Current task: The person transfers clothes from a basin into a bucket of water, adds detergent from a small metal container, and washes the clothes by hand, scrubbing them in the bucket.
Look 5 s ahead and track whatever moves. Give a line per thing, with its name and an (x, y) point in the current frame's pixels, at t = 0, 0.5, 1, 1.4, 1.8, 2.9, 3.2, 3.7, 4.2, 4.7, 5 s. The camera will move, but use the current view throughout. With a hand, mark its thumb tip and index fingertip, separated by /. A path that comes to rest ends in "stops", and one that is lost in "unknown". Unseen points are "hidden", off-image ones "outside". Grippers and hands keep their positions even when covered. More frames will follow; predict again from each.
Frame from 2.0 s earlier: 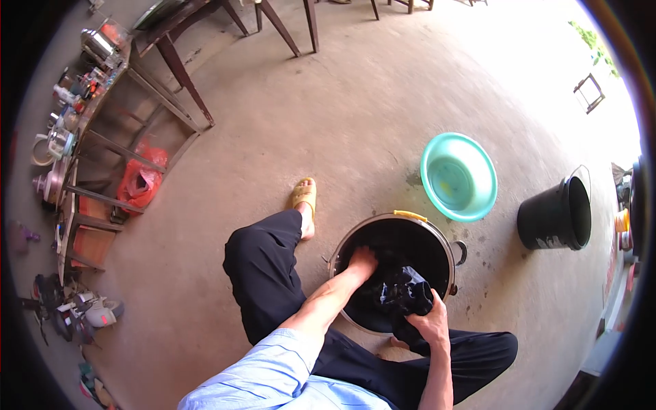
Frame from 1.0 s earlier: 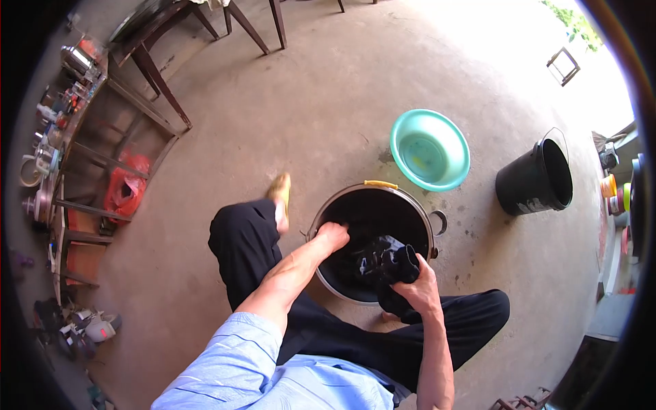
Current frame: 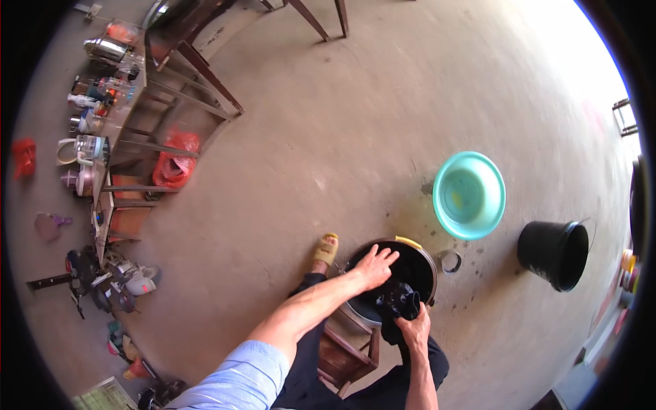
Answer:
wet black garment: (398, 305) (390, 295) (380, 278) (362, 270) (339, 254) (327, 254) (324, 251) (325, 255) (352, 267) (375, 286) (388, 278)
left hand: (382, 275)/(382, 271) (260, 271)/(259, 257) (228, 333)/(223, 313) (178, 208)/(175, 203) (153, 168)/(155, 170) (109, 143)/(98, 154) (109, 146)/(98, 159) (109, 175)/(101, 181) (250, 228)/(254, 224) (377, 270)/(385, 275) (383, 268)/(382, 265)
right hand: (399, 318)/(409, 305) (392, 306)/(407, 291) (378, 291)/(393, 267) (363, 282)/(383, 262) (333, 262)/(358, 244) (325, 261)/(345, 243) (318, 261)/(340, 242) (321, 268)/(345, 247) (350, 290)/(369, 267) (358, 295)/(370, 285) (394, 276)/(400, 272)

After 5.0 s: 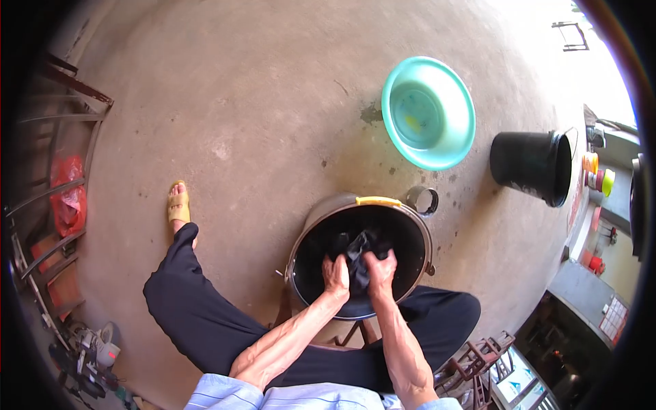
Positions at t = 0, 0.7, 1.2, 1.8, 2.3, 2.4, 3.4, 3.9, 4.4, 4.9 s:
wet black garment: (358, 258) (364, 270) (370, 274) (350, 285) (374, 287) (362, 294) (367, 266) (354, 280) (373, 281) (363, 268)
left hand: (347, 247)/(342, 240) (337, 246)/(368, 246) (354, 256)/(365, 256) (350, 258)/(370, 266) (351, 267)/(380, 267) (353, 263)/(376, 274) (352, 249)/(373, 245) (335, 256)/(363, 254) (346, 265)/(378, 258) (355, 255)/(370, 251)
right hand: (366, 253)/(372, 244) (372, 279)/(374, 256) (367, 270)/(375, 263) (330, 315)/(349, 306) (369, 300)/(381, 287) (336, 327)/(354, 315) (387, 245)/(384, 242) (329, 311)/(344, 305) (402, 275)/(407, 255) (382, 249)/(388, 248)

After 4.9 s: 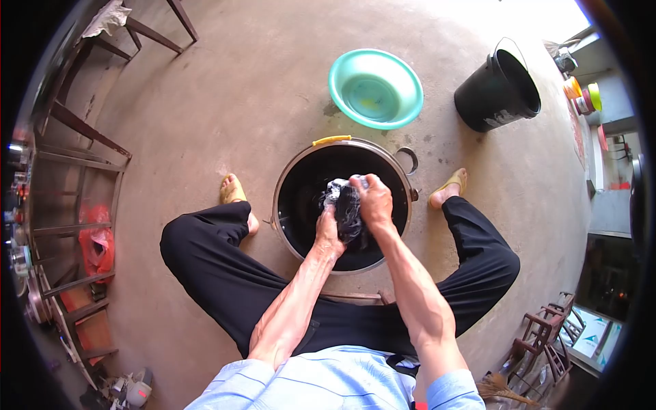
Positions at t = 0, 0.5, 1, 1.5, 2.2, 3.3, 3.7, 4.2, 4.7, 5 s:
wet black garment: (344, 208) (355, 205) (341, 208) (344, 206) (349, 194) (345, 187) (341, 195) (348, 184) (332, 196) (346, 190)
metal bucket with yellow handle grip: (342, 205) (342, 205) (342, 205) (342, 205) (345, 190) stops
left hand: (332, 197)/(347, 193) (323, 189)/(349, 186) (320, 204)/(334, 210) (321, 192)/(333, 193) (326, 181)/(341, 181) (325, 188)/(341, 187) (329, 183)/(350, 187) (330, 180)/(350, 174) (323, 184)/(345, 187) (332, 186)/(350, 180)
right hand: (352, 181)/(361, 184) (371, 211)/(381, 195) (309, 253)/(329, 248) (394, 211)/(406, 212) (400, 172)/(407, 172) (364, 172)/(368, 170) (321, 227)/(330, 224) (359, 196)/(359, 182) (314, 244)/(323, 236) (355, 177)/(359, 170)

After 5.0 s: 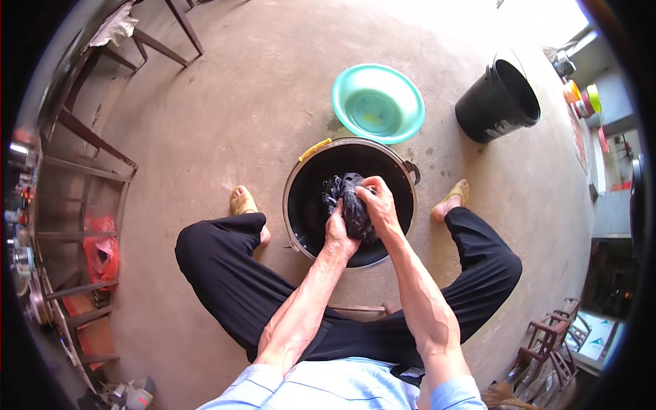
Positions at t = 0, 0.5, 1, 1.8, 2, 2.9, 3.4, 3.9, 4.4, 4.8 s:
wet black garment: (350, 204) (340, 212) (353, 208) (348, 210) (344, 213) (349, 211) (341, 213) (345, 219) (352, 208) (349, 203)
left hand: (336, 200)/(354, 194) (335, 204)/(346, 216) (333, 197)/(359, 192) (338, 203)/(352, 200) (340, 207)/(353, 211) (333, 204)/(349, 197) (329, 202)/(353, 211) (325, 199)/(349, 201) (338, 198)/(351, 194) (338, 188)/(340, 179)
right hand: (358, 192)/(362, 185) (323, 251)/(334, 241) (364, 204)/(365, 187) (355, 219)/(359, 203) (345, 240)/(353, 227) (359, 196)/(366, 198) (329, 248)/(338, 247) (359, 221)/(363, 206) (360, 189)/(364, 177) (377, 214)/(374, 179)

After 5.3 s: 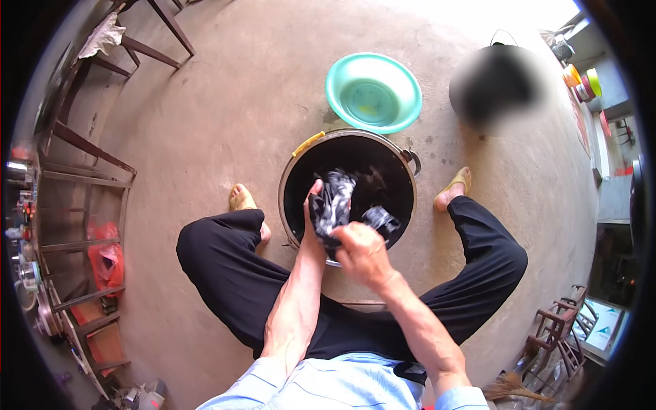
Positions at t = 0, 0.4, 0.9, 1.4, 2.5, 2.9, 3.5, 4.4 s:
wet black garment: (337, 209) (340, 196) (333, 204) (336, 205) (348, 203) (328, 204) (340, 199) (347, 207)
left hand: (316, 178)/(343, 183) (321, 190)/(338, 180) (320, 192)/(338, 203) (317, 183)/(343, 192) (335, 191)/(348, 191) (334, 191)/(345, 190) (347, 213)/(352, 203) (323, 178)/(349, 181)
right hand: (339, 246)/(339, 236) (352, 182)/(359, 184) (323, 229)/(326, 219) (332, 243)/(331, 231) (353, 205)/(361, 208) (328, 202)/(334, 201) (319, 218)/(326, 216) (355, 227)/(355, 208)

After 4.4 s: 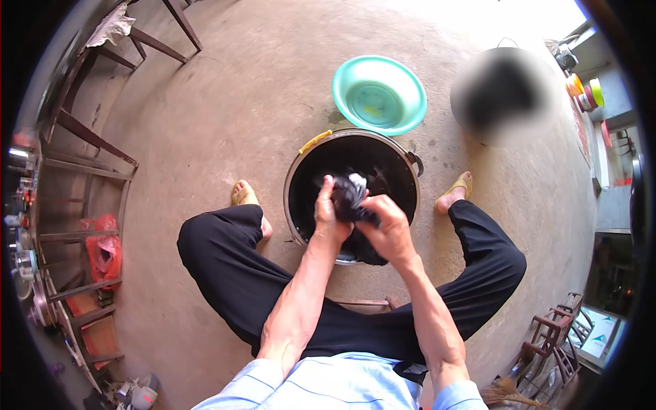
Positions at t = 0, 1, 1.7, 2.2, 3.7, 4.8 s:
left hand: (330, 176)/(354, 180) (323, 184)/(348, 194) (334, 194)/(349, 191) (319, 179)/(346, 181) (338, 182)/(349, 187) (343, 189)/(352, 194)
right hand: (360, 225)/(361, 206) (332, 227)/(338, 221) (352, 197)/(357, 193) (355, 220)/(350, 202) (363, 205)/(367, 180) (356, 191)/(362, 197)

